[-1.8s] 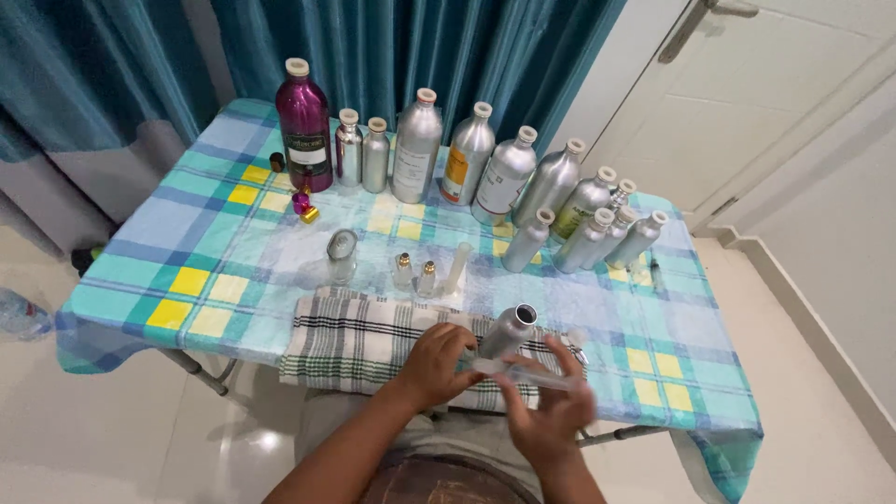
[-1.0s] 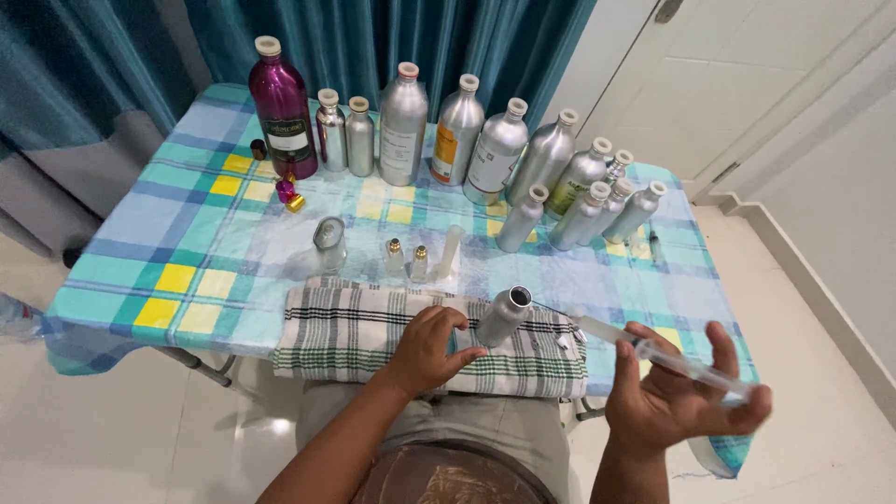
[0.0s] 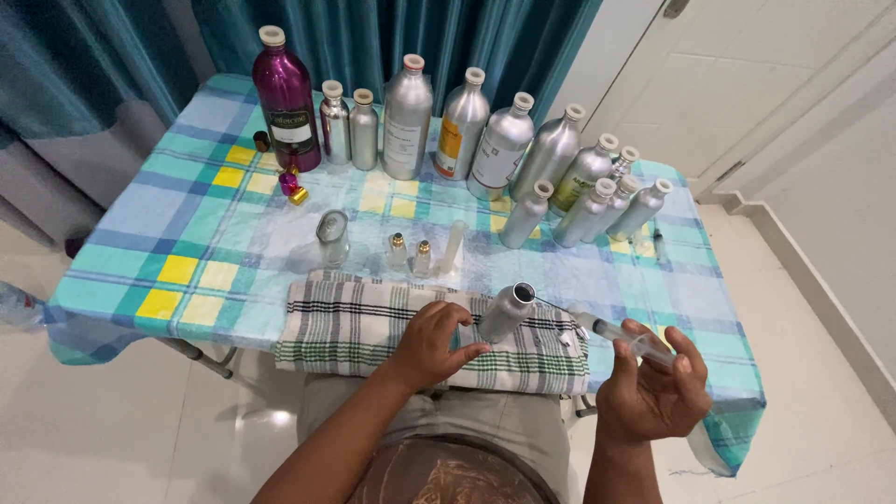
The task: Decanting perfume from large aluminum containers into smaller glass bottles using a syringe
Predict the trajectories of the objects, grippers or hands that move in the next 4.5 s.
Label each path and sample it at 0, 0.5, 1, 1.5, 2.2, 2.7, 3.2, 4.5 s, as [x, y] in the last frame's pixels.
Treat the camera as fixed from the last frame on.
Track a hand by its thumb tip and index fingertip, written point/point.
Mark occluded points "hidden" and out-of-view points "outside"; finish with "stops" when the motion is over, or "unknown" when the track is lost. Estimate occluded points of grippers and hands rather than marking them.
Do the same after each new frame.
clear plastic syringe with needle: [626, 337] [614, 333] [570, 365] [491, 347] [482, 345] [486, 343] [496, 339] [668, 358]
right hand: [627, 343]/[677, 367] [631, 347]/[657, 359] [590, 382]/[624, 387] [497, 360]/[518, 351] [485, 349]/[485, 331] [492, 344]/[500, 333] [508, 342]/[516, 331] [663, 355]/[811, 408]

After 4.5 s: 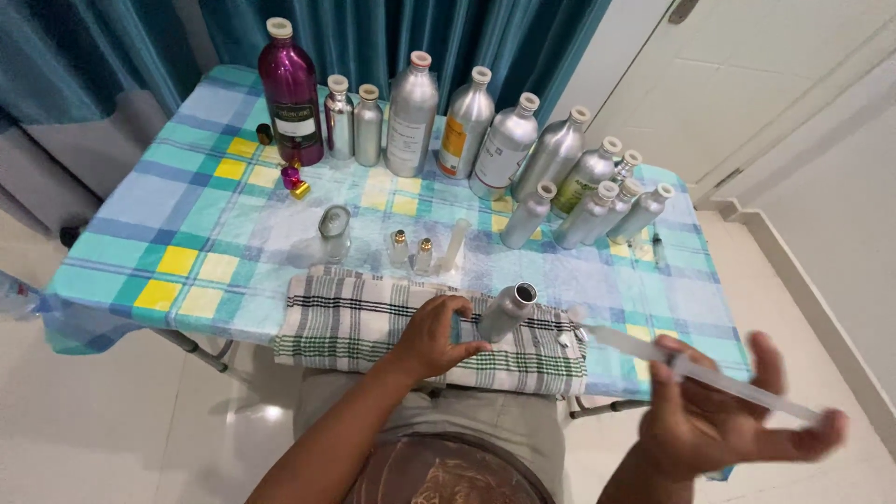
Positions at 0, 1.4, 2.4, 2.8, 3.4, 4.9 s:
clear plastic syringe with needle: [672, 361] [620, 329] [526, 368] [511, 387] [468, 360] [509, 346]
left hand: [486, 348]/[469, 311] [487, 355]/[470, 311] [484, 370]/[468, 322] [479, 375]/[469, 327] [473, 366]/[472, 339] [493, 358]/[478, 331]
right hand: [666, 359]/[815, 414] [630, 336]/[665, 345] [538, 386]/[564, 385] [516, 408]/[539, 408] [471, 383]/[477, 360] [495, 355]/[570, 349]

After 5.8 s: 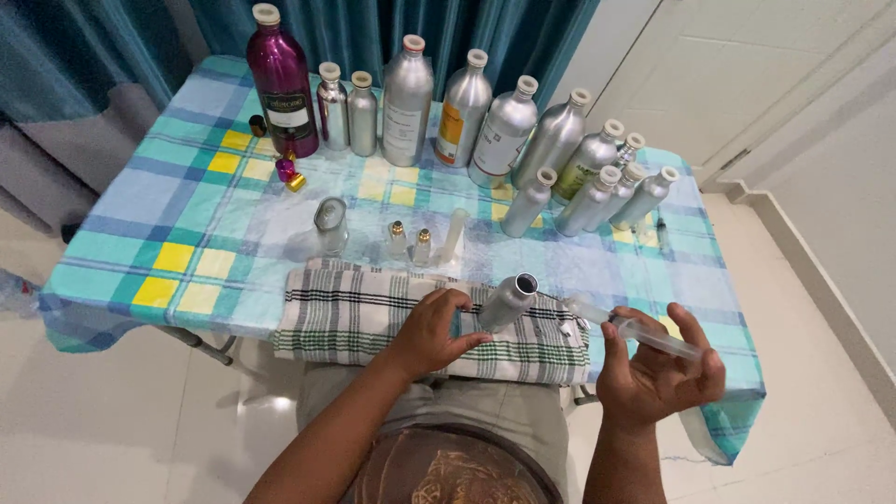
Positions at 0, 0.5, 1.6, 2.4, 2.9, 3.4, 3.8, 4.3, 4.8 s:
clear plastic syringe with needle: [627, 328] [610, 316] [544, 314] stops
blue-tinted glass perfume bottle: [456, 322] [453, 321] [413, 290] [430, 298] stops
silver spray pump with dip tube: [566, 328] [566, 328] [566, 328] [591, 324] [524, 342] [493, 324] [473, 308] [433, 277] hidden
left hand: [486, 341]/[470, 306] [484, 336]/[466, 304] [424, 316]/[418, 271] [440, 331]/[433, 282] stops
right hand: [609, 328]/[700, 357] [622, 327]/[650, 343] [563, 333]/[570, 324] [600, 333]/[597, 322] [535, 350]/[528, 334] [505, 331]/[501, 319] [480, 318]/[470, 307] [448, 294]/[443, 286] [453, 300]/[443, 290]

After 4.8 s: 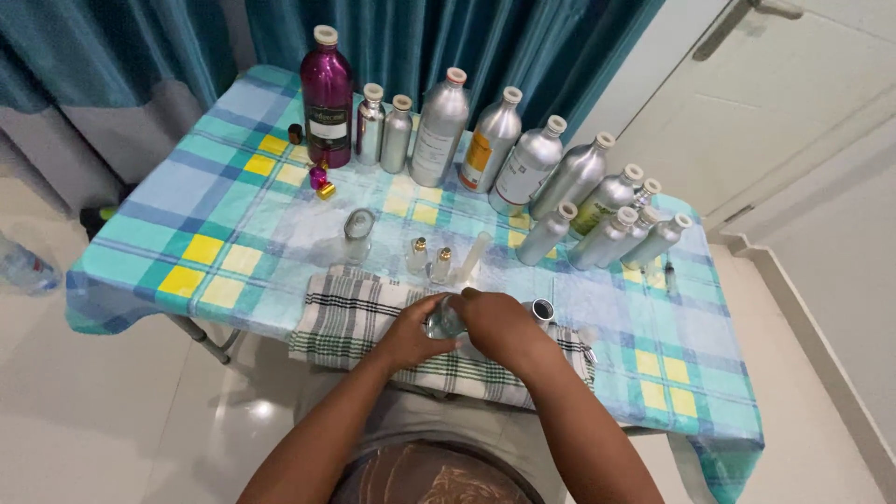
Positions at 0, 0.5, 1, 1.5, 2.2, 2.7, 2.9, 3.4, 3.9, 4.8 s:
blue-tinted glass perfume bottle: [442, 319] [442, 320] [440, 322] [442, 320] [441, 321] [435, 322] [440, 321] [436, 323] [441, 316] [400, 265]
silver spray pump with dip tube: hidden hidden hidden hidden hidden hidden hidden hidden [448, 307] [401, 253]
left hand: [454, 345]/[452, 299] [454, 345]/[450, 299] [457, 344]/[455, 308] [456, 345]/[455, 298] [455, 346]/[451, 299] [454, 342]/[454, 299] [455, 344]/[452, 297] [454, 344]/[450, 320] [455, 342]/[449, 298] [417, 283]/[404, 252]
right hand: [469, 320]/[459, 310] [479, 320]/[457, 299] [451, 308]/[464, 315] [470, 312]/[464, 303] [470, 309]/[461, 306] [450, 322]/[456, 303] [472, 330]/[455, 306] [447, 314]/[458, 320] [549, 370]/[557, 384] [568, 370]/[565, 354]

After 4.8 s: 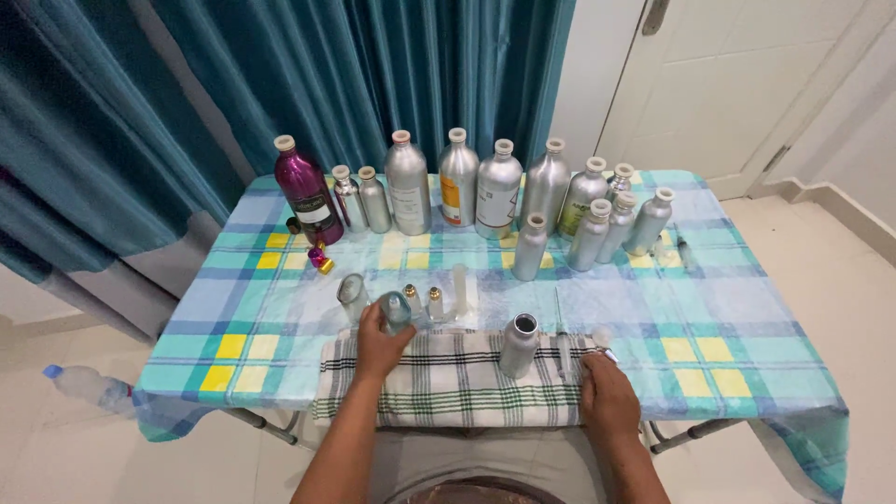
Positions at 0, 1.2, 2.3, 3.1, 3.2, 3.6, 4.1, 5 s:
blue-tinted glass perfume bottle: [395, 312] [391, 294] stops
clear glass perfume bottle: [354, 297] [354, 297] [392, 336] [449, 360] [449, 359] [449, 361] [448, 361] [442, 364]
silver spray pump with dip tube: [393, 301] [389, 281] stops
silver spray pump with dip tube: [609, 357] [607, 353] [630, 356] [574, 373] [546, 373] [526, 372] [518, 374] hidden
left hand: [415, 325]/[398, 300] [357, 321]/[315, 275] [416, 362]/[390, 316] [471, 384]/[451, 343] [470, 384]/[451, 341] [468, 387]/[450, 345] [466, 388]/[449, 345] [462, 384]/[448, 340]
right hand: [590, 375]/[583, 359] [593, 366]/[604, 348] [633, 361]/[632, 347] [586, 373]/[576, 366] [561, 378]/[550, 363] [529, 380]/[529, 363] [517, 381]/[516, 363] [469, 355]/[464, 361]

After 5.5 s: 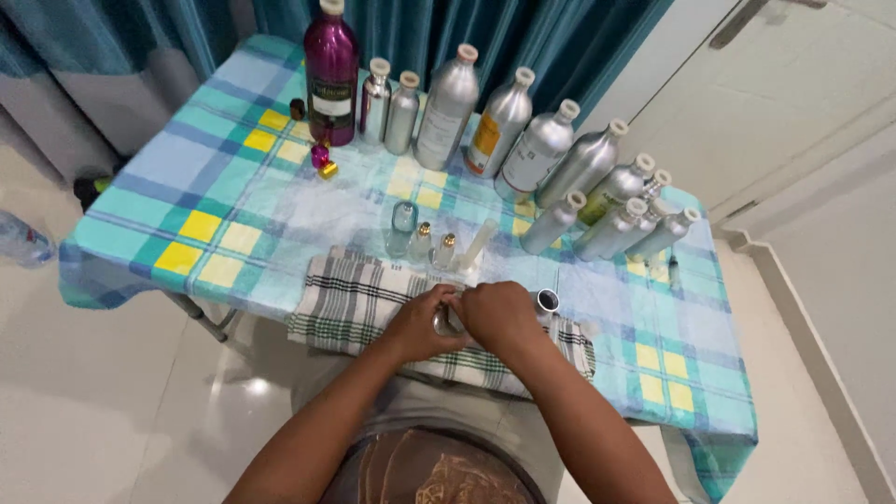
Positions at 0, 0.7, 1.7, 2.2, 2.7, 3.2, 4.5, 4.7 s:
right hand: [469, 308]/[479, 314] [469, 304]/[474, 306] [479, 323]/[469, 304] [470, 326]/[460, 303] [478, 326]/[465, 305] [460, 324]/[464, 306] [479, 327]/[470, 306] [461, 313]/[464, 302]

